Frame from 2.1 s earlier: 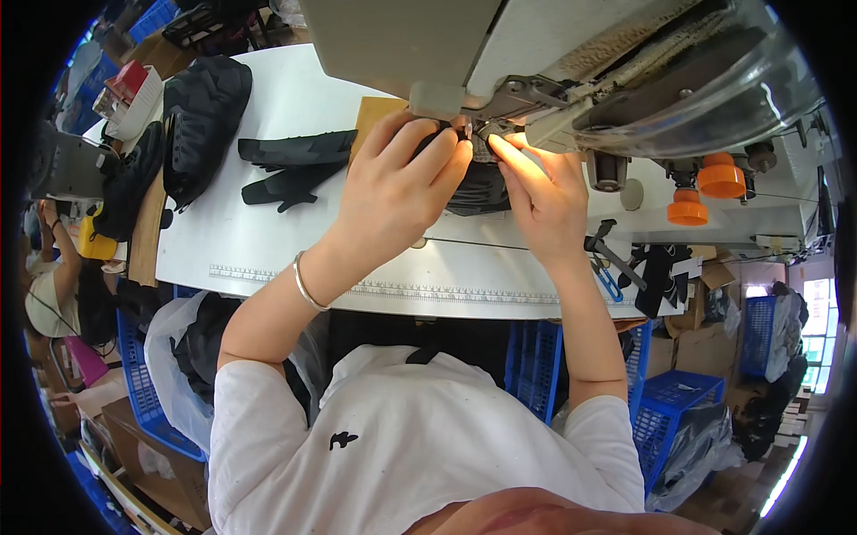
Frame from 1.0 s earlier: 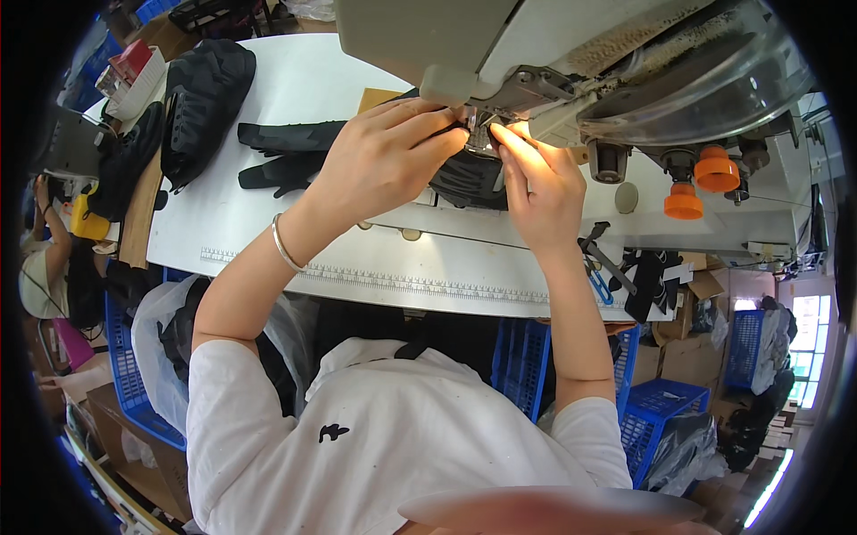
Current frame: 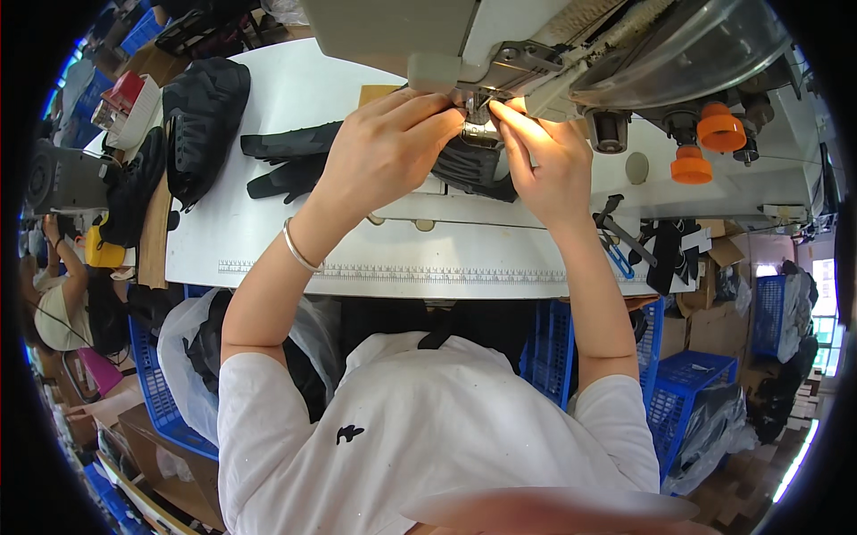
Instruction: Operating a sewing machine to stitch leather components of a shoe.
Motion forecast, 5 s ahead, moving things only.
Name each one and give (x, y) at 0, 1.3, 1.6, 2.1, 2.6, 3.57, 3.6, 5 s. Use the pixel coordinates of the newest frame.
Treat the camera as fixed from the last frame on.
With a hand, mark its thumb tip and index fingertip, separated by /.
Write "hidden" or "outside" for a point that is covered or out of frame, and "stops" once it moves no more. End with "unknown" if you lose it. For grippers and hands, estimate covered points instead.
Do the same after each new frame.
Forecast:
black shoe upper with stitched leather trim: (471, 160) (478, 160) (480, 160) (481, 164) (488, 162) (488, 146) (488, 146) (487, 136)
left hand: (438, 131)/(450, 121) (428, 156)/(456, 121) (429, 155)/(455, 121) (431, 154)/(453, 126) (439, 150)/(452, 125) (471, 187)/(480, 152) (473, 184)/(479, 150) (499, 174)/(491, 145)
right hand: (500, 132)/(490, 107) (494, 151)/(482, 123) (495, 154)/(483, 124) (495, 155)/(485, 125) (502, 150)/(490, 123) (511, 146)/(510, 123) (511, 147)/(511, 128) (539, 125)/(543, 117)

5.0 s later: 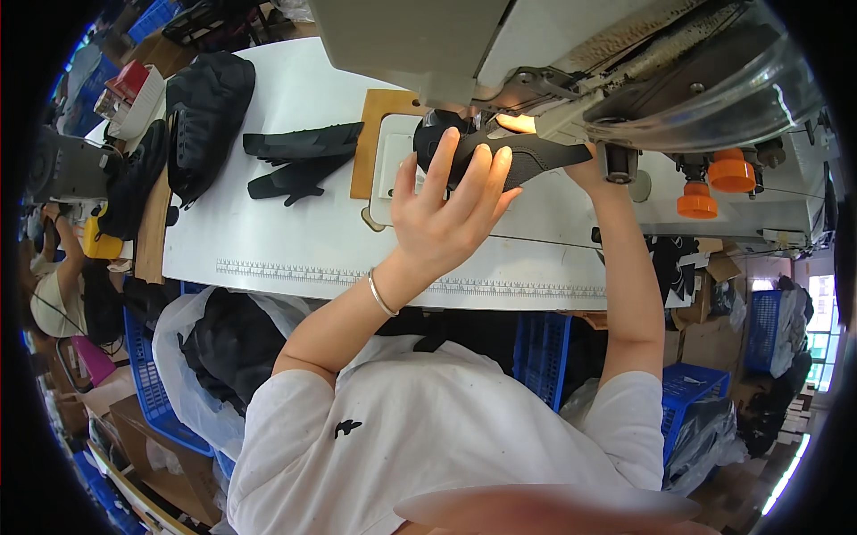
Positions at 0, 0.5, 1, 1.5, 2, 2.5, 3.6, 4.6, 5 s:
black shoe upper with stitched leather trim: (493, 147) (493, 145) (492, 147) (493, 151) (495, 152) (497, 162) (495, 179) (485, 182) (482, 180)
left hand: (503, 188)/(497, 159) (500, 189)/(494, 157) (488, 185)/(488, 154) (479, 175)/(480, 151) (475, 173)/(480, 153) (460, 182)/(475, 151) (456, 178)/(471, 152) (452, 172)/(458, 159) (445, 165)/(453, 153)
right hand: (545, 138)/(549, 130) (549, 145)/(550, 123) (549, 161)/(547, 149) (543, 175)/(528, 142) (536, 187)/(511, 142) (535, 206)/(503, 146) (495, 190)/(494, 146) (487, 199)/(488, 169) (489, 188)/(488, 164)

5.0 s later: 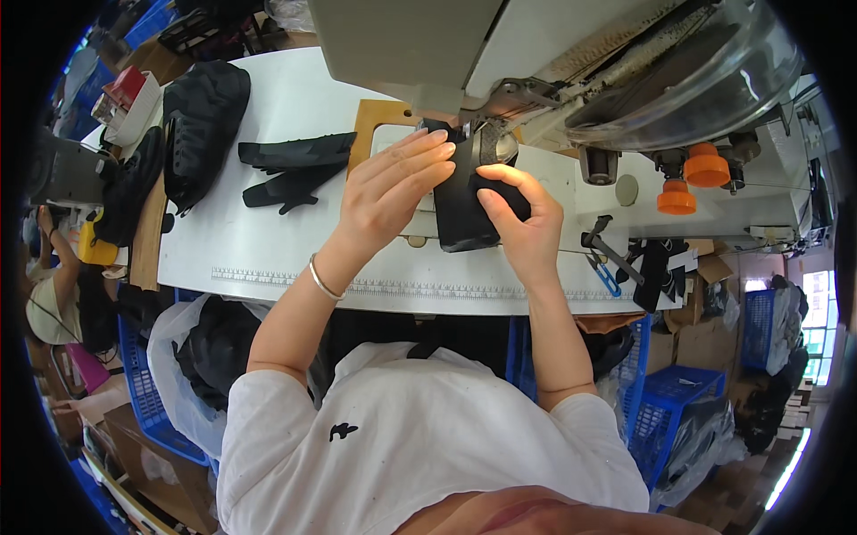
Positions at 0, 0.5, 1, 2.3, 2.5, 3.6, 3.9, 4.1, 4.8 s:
black shoe upper with stitched leather trim: (471, 187) (473, 188) (480, 187) (483, 162) (488, 161) (493, 142) (476, 132) (451, 110) (244, 192)
left hand: (435, 173)/(443, 162) (436, 168)/(446, 154) (430, 169)/(441, 153) (421, 158)/(437, 138) (427, 155)/(442, 142) (425, 148)/(441, 136) (400, 158)/(409, 139) (384, 89)/(410, 85) (236, 209)/(249, 174)
right hand: (478, 195)/(477, 171) (484, 182)/(480, 163) (491, 190)/(495, 165) (460, 197)/(479, 155) (487, 204)/(481, 157) (529, 158)/(507, 128) (521, 164)/(505, 128) (524, 147)/(521, 111) (249, 135)/(263, 121)

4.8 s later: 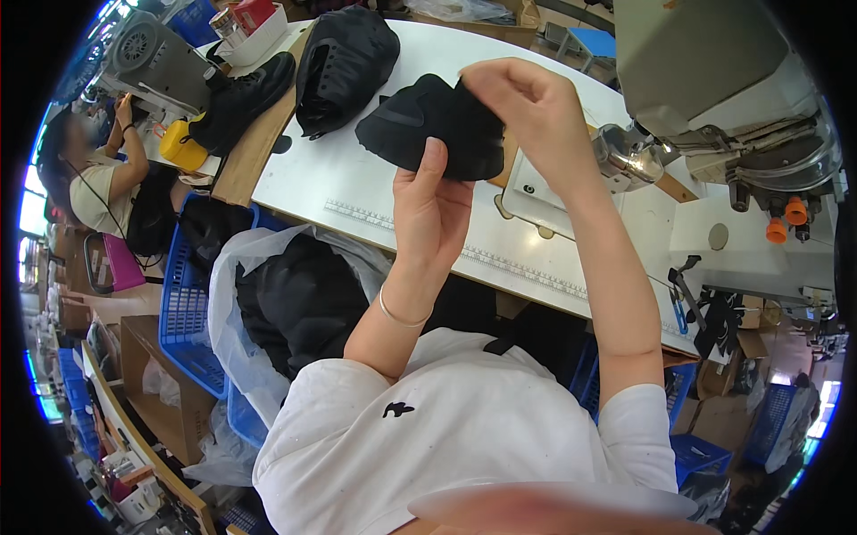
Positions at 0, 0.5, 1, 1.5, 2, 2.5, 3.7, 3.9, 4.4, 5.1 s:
black shoe upper with stitched leather trim: (431, 128) (434, 130) (416, 97) (404, 108) (391, 107) (322, 83) (352, 63) stops
black shoe upper: hidden hidden hidden hidden hidden hidden (632, 383) (622, 389) (692, 354) (626, 198)
black leather trim strip: (462, 117) (462, 117) (462, 117) (462, 117) (462, 117) (462, 117) (472, 126) (472, 132) (535, 102) (576, 157)
left hand: (420, 141)/(437, 115) (416, 132)/(432, 110) (387, 105)/(412, 89) (378, 131)/(416, 105) (335, 141)/(366, 113) (243, 179)/(256, 136) (432, 113)/(434, 95) (445, 126)/(439, 98) (494, 109)/(505, 77) (574, 194)/(606, 177)
right hand: (474, 78)/(475, 73) (476, 82)/(481, 104) (486, 138)/(473, 171) (475, 142)/(457, 174) (465, 126)/(440, 136) (365, 90)/(351, 97) (650, 383)/(661, 366) (644, 380)/(646, 369) (683, 366)/(693, 353) (621, 216)/(618, 195)

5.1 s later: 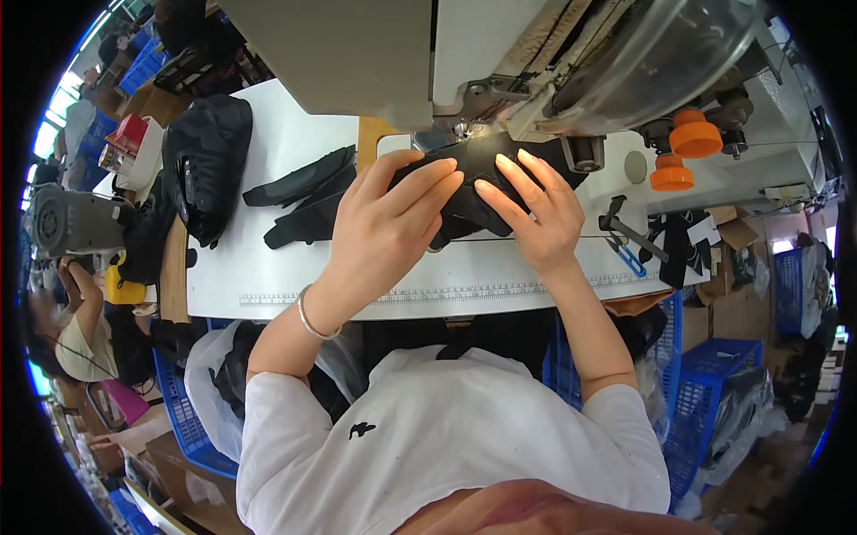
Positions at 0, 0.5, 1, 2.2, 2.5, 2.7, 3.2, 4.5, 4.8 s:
black leather trim strip: (402, 174) (382, 173) (373, 172) (386, 171) (383, 171) (388, 171) (388, 174) (447, 216) (417, 205)
left hand: (424, 209)/(447, 177) (425, 199)/(449, 169) (430, 187)/(453, 161) (435, 166)/(441, 153) (435, 169)/(439, 157) (438, 177)/(443, 161) (440, 168)/(440, 157) (435, 182)/(452, 160) (429, 193)/(454, 161)
right hand: (496, 201)/(478, 183) (497, 201)/(480, 180) (500, 199)/(482, 173) (484, 197)/(473, 176) (485, 198)/(474, 178) (488, 197)/(476, 177) (490, 193)/(477, 173) (529, 157)/(511, 134) (473, 213)/(487, 152)

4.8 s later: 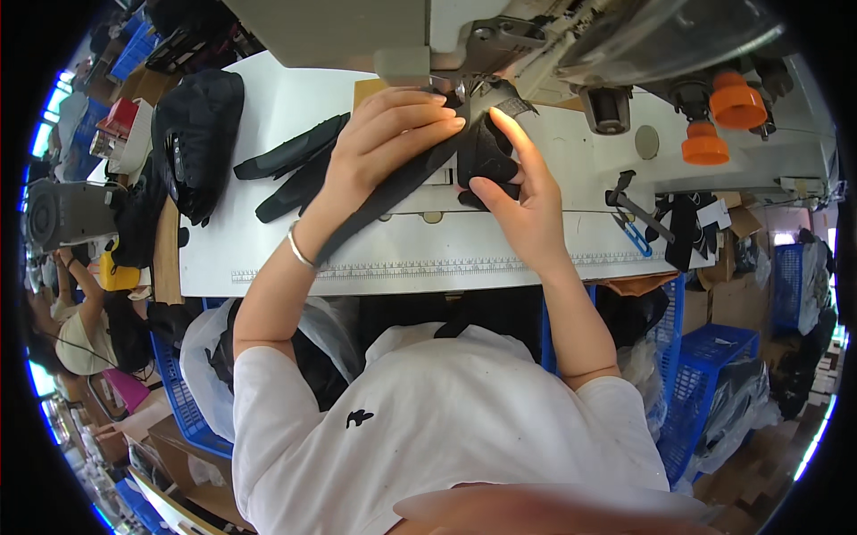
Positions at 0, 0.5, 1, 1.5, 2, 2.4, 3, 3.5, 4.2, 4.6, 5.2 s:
black shoe upper: (490, 144) (502, 142) (502, 136) (502, 130) (498, 126) (496, 128) (494, 127) (492, 123) (493, 118) (495, 108) (501, 109)
black leather trim strip: (415, 171) (442, 198) (447, 199) (447, 191) (445, 171) (443, 170) (439, 128) (436, 126) (436, 123) (413, 150) (413, 147)
left hand: (428, 158)/(456, 125) (438, 171)/(457, 157) (443, 174)/(458, 160) (444, 167)/(459, 150) (438, 145)/(458, 123) (423, 178)/(460, 132) (461, 165)/(477, 131) (463, 162)/(475, 132) (467, 153)/(475, 120) (485, 148)/(475, 128) (481, 136)/(476, 119)
right hand: (475, 181)/(492, 117) (481, 187)/(491, 121) (491, 192)/(503, 135) (494, 179)/(503, 129) (495, 148)/(497, 105) (495, 152)/(504, 100) (491, 157)/(503, 112) (491, 155)/(495, 121) (495, 146)/(498, 111) (544, 130)/(536, 111) (530, 89)/(535, 76)

